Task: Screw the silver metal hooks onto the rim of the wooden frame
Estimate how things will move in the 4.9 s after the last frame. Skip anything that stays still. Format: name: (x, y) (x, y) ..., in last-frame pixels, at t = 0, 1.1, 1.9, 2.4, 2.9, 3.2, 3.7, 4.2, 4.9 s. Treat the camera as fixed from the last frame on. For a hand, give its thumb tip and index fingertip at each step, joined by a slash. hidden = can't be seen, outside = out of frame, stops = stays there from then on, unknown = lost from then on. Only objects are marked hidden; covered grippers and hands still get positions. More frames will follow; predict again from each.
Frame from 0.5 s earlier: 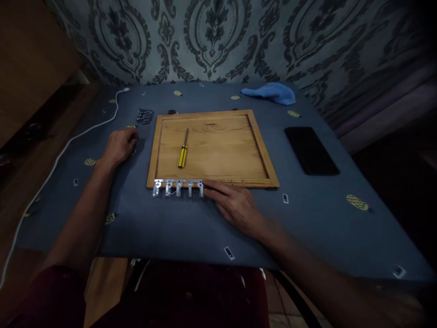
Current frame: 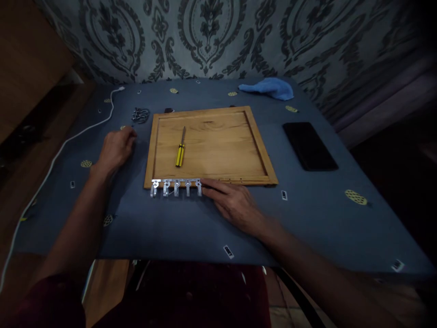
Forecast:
left hand: (133, 139)/(138, 138) (197, 178)/(201, 181) (197, 180)/(200, 182) (199, 191)/(198, 178) (200, 196)/(197, 182) (201, 199)/(195, 181) (202, 199)/(195, 183) stops

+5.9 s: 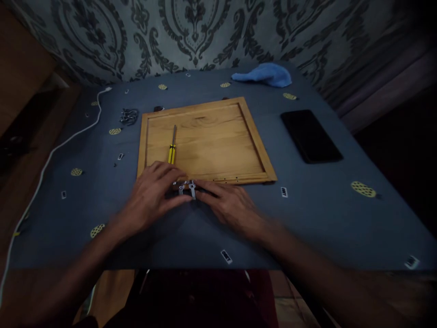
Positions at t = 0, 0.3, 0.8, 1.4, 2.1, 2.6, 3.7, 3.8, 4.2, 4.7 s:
yellow and black screwdriver: (173, 149) (173, 149) (170, 153) (173, 149) (176, 151) (180, 154) (188, 155) stops
left hand: (191, 193)/(185, 177) (163, 162)/(172, 157) (165, 155)/(174, 156) (180, 152)/(171, 122) (180, 156)/(180, 127) (184, 160)/(189, 130) (191, 162)/(202, 137) (194, 163)/(202, 138) (193, 162)/(205, 143) (190, 160)/(202, 141)

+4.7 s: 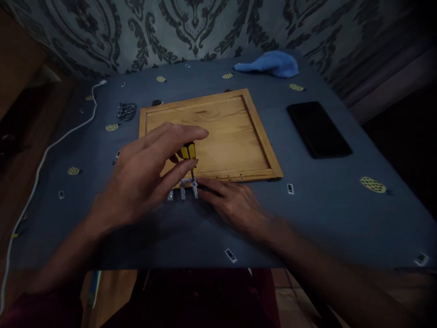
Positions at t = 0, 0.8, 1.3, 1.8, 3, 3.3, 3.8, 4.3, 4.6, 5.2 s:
yellow and black screwdriver: (190, 155) (185, 153) (185, 154) (185, 154) (184, 156) (184, 156) (177, 153) (183, 154) (184, 155) (185, 158)
left hand: (193, 157)/(207, 136) (192, 156)/(202, 136) (191, 156)/(203, 137) (191, 157)/(202, 139) (192, 159)/(200, 133) (197, 163)/(201, 134) (184, 157)/(193, 129) (189, 160)/(200, 135) (189, 162)/(203, 138) (194, 162)/(199, 138)

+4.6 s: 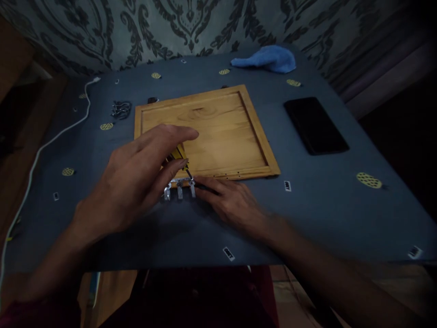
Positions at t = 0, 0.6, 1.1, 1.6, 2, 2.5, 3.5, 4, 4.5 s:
yellow and black screwdriver: (180, 154) (181, 157) (180, 159) (161, 138) (167, 151) stops
left hand: (184, 161)/(197, 136) (189, 161)/(194, 136) (187, 164)/(203, 140) (170, 139)/(162, 128) (163, 152)/(158, 148) (162, 160)/(164, 151) (193, 196)/(197, 161) (194, 199)/(196, 162) (195, 200)/(196, 163)

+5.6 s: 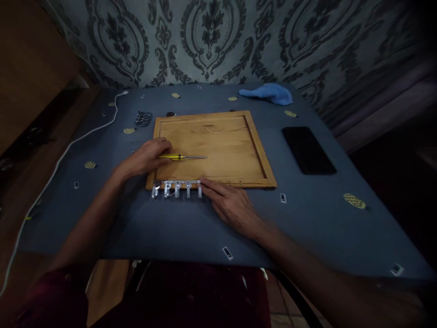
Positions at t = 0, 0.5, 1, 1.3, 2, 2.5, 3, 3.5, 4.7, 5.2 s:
yellow and black screwdriver: (178, 157) (184, 134) (196, 150) (199, 154) (202, 156) (208, 156) (204, 155) stops
left hand: (172, 159)/(171, 157) (197, 130)/(183, 129) (204, 148)/(197, 148) (207, 153)/(199, 154) (205, 159)/(212, 140) (213, 159)/(222, 142) (212, 158)/(216, 142) (208, 156)/(216, 141) (203, 156)/(213, 138) (205, 159)/(213, 140)

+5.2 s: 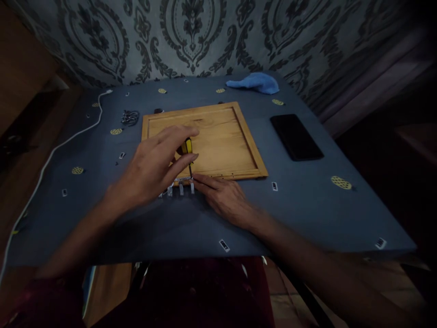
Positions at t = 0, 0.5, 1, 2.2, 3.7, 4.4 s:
left hand: (192, 155)/(199, 134) (193, 155)/(201, 135) (192, 154)/(198, 134) (195, 159)/(201, 137) (199, 155)/(201, 141) (198, 158)/(203, 142)
right hand: (206, 190)/(188, 182) (206, 191)/(188, 181) (207, 190)/(188, 182) (207, 190)/(188, 182) (206, 192)/(190, 192) (207, 193)/(190, 191)

